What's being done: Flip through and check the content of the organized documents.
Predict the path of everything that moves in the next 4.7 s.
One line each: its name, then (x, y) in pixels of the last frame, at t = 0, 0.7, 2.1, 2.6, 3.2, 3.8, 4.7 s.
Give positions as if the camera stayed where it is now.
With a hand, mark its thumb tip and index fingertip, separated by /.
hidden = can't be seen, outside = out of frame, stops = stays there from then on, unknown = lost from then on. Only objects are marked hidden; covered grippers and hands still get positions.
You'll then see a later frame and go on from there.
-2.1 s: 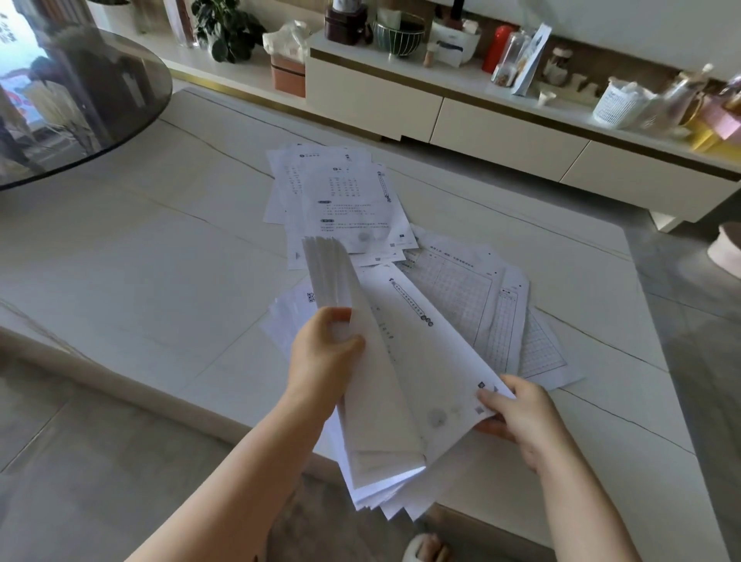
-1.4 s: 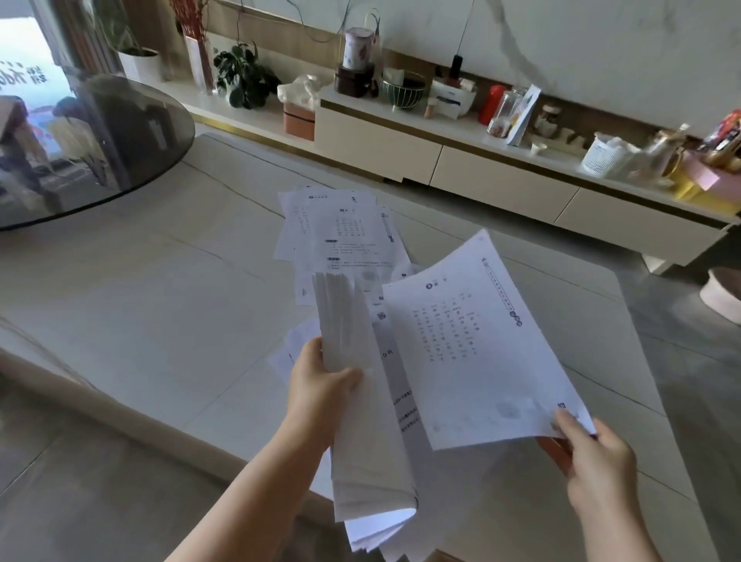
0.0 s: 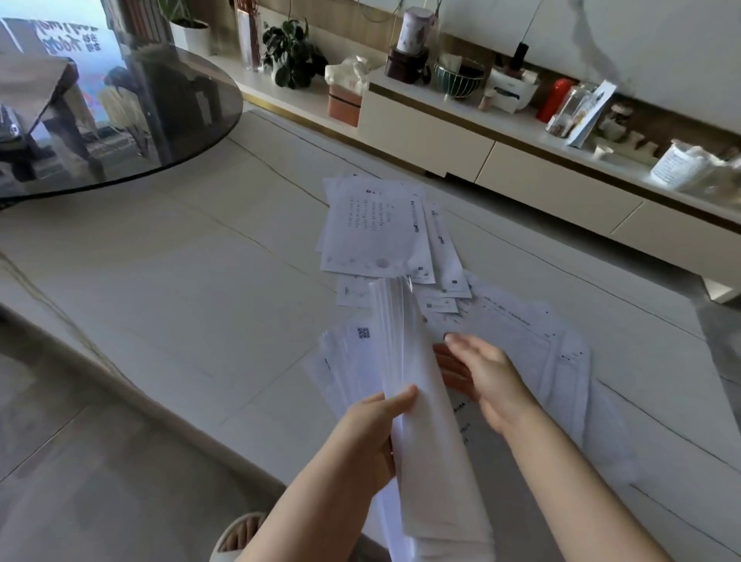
thick stack of white documents: (423, 423) (444, 463) (464, 475) (461, 476) (443, 465) (453, 460) (463, 468)
left hand: (423, 394)/(425, 404) (438, 433)/(428, 437) (477, 427)/(486, 441) (471, 451)/(485, 454) (426, 439)/(413, 391) (449, 436)/(457, 433) (464, 410)/(486, 404)
right hand: (442, 331)/(435, 336) (534, 464)/(557, 469) (502, 458)/(484, 463) (512, 447)/(519, 474) (531, 457)/(530, 466) (447, 468)/(474, 415) (502, 442)/(479, 424)

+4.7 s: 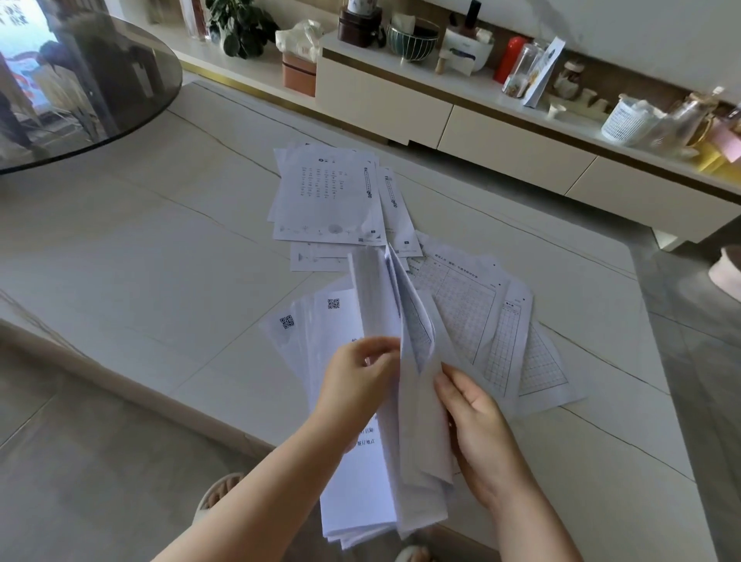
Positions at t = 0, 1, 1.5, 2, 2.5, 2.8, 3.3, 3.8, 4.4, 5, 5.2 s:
thick stack of white documents: (399, 400) (397, 407) (373, 395) (386, 399) (378, 396) (379, 396) (381, 395) (387, 407) (364, 391) (359, 396) (353, 389)
bunch of printed table forms: hidden hidden (438, 374) (439, 384) (435, 380) (435, 375) (440, 374) (435, 391) (431, 382) (470, 351) (504, 353)
left hand: (400, 350)/(417, 342) (412, 355)/(393, 382) (374, 357)/(371, 362) (389, 338)/(387, 367) (384, 335)/(379, 363) (379, 328)/(386, 358) (378, 329)/(382, 355) (411, 350)/(397, 371) (364, 347)/(368, 356) (366, 351)/(362, 355) (355, 335)/(356, 343)
right hand: (435, 375)/(416, 362) (431, 393)/(432, 396) (475, 390)/(476, 388) (451, 384)/(439, 374) (458, 385)/(457, 389) (461, 382)/(476, 394) (481, 361)/(466, 398) (419, 384)/(418, 387) (473, 457)/(472, 443) (542, 378)/(540, 361) (588, 350)/(583, 339)

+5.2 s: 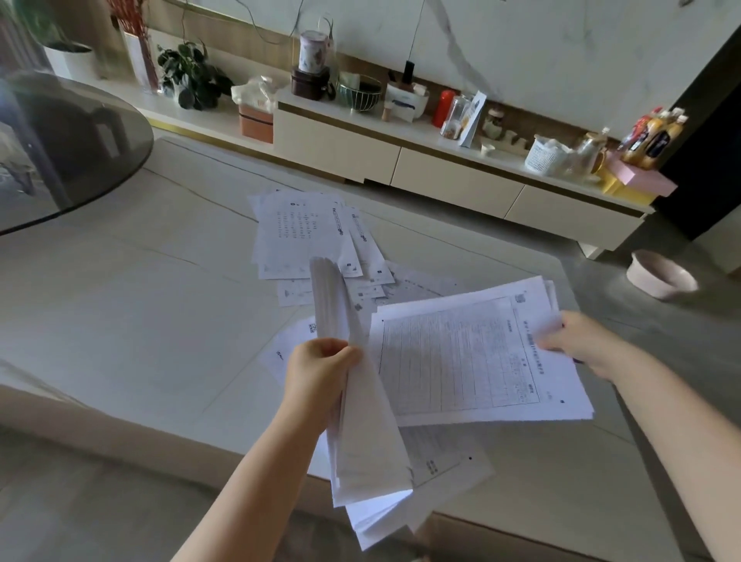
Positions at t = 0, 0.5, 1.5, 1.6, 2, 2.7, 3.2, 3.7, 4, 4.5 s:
thick stack of white documents: (359, 400) (359, 398) (377, 402) (380, 400) (388, 414) (391, 407) (388, 411) (394, 402) (393, 402) (401, 402)
bunch of printed table forms: (475, 357) (431, 405) (412, 379) (418, 381) (444, 346) stops
left hand: (355, 354)/(356, 361) (359, 362)/(358, 372) (383, 364)/(384, 371) (387, 362)/(385, 372) (389, 351)/(382, 374) (388, 355)/(393, 380) (382, 387)/(390, 357) (388, 367)/(400, 370) (386, 367)/(391, 361) (410, 375)/(404, 391)
right hand: (538, 345)/(534, 336) (465, 343)/(466, 349) (407, 396)/(411, 364) (416, 386)/(418, 357) (461, 374)/(442, 369) (475, 367)/(447, 386) (452, 396)/(449, 386) (398, 398)/(401, 370) (408, 385)/(398, 375) (425, 379)/(408, 371)

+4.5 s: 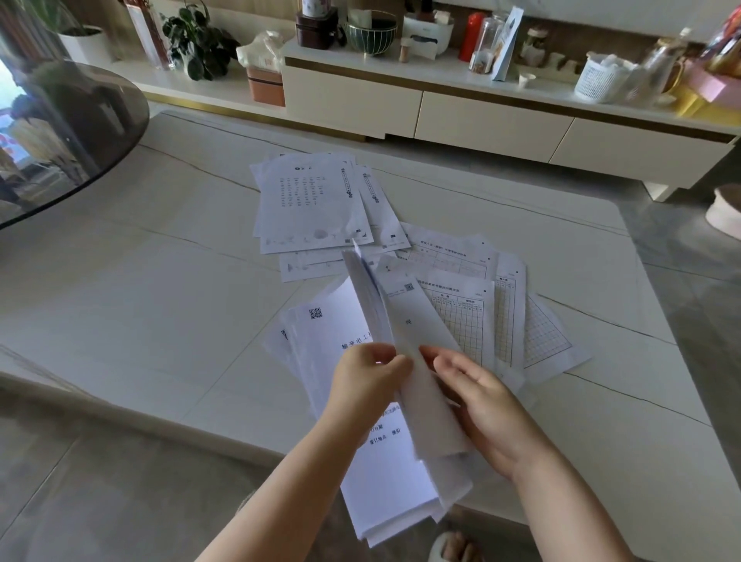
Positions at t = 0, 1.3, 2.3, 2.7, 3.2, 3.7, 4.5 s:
thick stack of white documents: (405, 388) (392, 393) (328, 370) (329, 359) (353, 365) (377, 366) (374, 373)
white worksheet with poem and notes: hidden (447, 365) (378, 230) (325, 206) (309, 203) stops
left hand: (415, 358)/(410, 375) (385, 328)/(374, 354) (312, 316)/(280, 342) (312, 313)/(302, 337) (331, 301)/(349, 337) (356, 312)/(372, 335) (337, 311)/(372, 337)
right hand: (432, 362)/(414, 352) (511, 389)/(507, 400) (457, 273)/(450, 272) (381, 236)/(374, 231) (340, 360)/(364, 309) (387, 382)/(406, 314) (485, 326)/(449, 333)

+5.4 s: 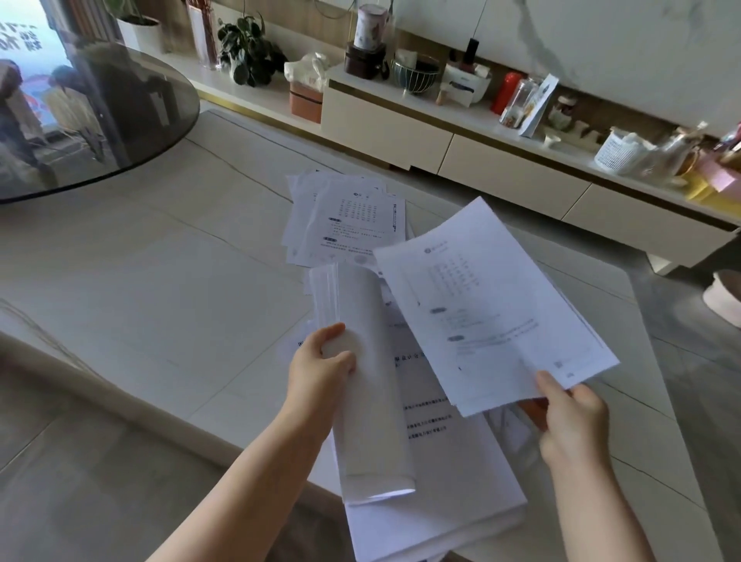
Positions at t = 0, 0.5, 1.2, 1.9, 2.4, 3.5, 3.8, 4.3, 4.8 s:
thick stack of white documents: (365, 388) (364, 376) (377, 386) (400, 401) (395, 398) (370, 370) (374, 375) (378, 368) (363, 359)
white worksheet with folded corner: (489, 307) (415, 223) (350, 208) stops
white worksheet with poem and notes: hidden hidden hidden (450, 380) (468, 380) (475, 246) (483, 251) (489, 198) (344, 209)
left hand: (345, 363)/(344, 322) (352, 371)/(351, 359) (376, 370)/(371, 368) (389, 370)/(397, 372) (380, 369)/(385, 369) (352, 352)/(361, 353) (363, 356)/(374, 356) (367, 357)/(378, 357) (350, 357)/(362, 359)
right hand: (538, 371)/(539, 359) (426, 272)/(427, 267) (411, 292)/(420, 279) (483, 380)/(445, 385) (526, 411)/(516, 373) (569, 257)/(573, 253) (573, 250)/(587, 256) (564, 246)/(561, 247) (405, 250)/(405, 238)

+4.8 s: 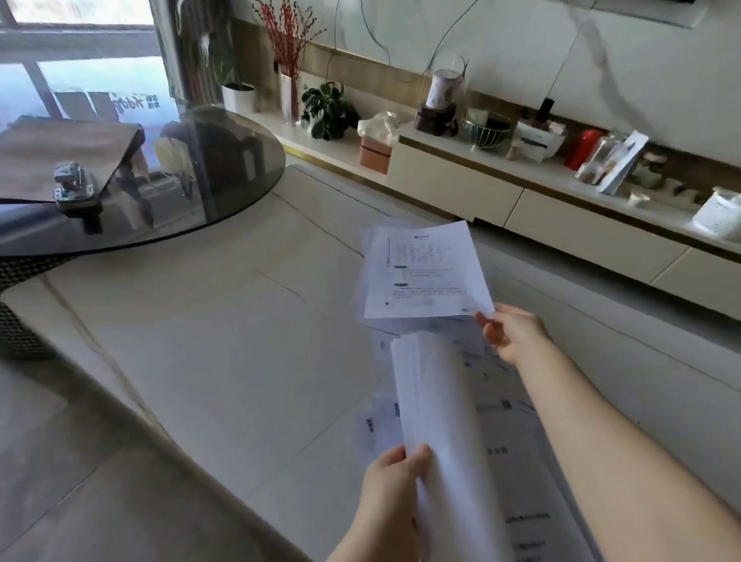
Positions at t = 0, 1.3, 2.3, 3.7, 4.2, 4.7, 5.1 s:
thick stack of white documents: (446, 458) (495, 543) (518, 551) outside outside (478, 543) (460, 547)
white worksheet with poem and notes: (425, 271) (354, 296) stops
single printed table form: hidden hidden hidden hidden (550, 523) (538, 513) (568, 558)
left hand: (430, 452)/(445, 457) (477, 486)/(491, 505) (497, 500)/(508, 506) (518, 512)/(517, 535) (517, 474)/(537, 495) (462, 489)/(493, 441) (451, 483)/(442, 387)
right hand: (490, 320)/(488, 306) (628, 519)/(568, 515) outside/(538, 502) (591, 542)/(573, 539) (585, 531)/(553, 497) outside outside/(702, 550)

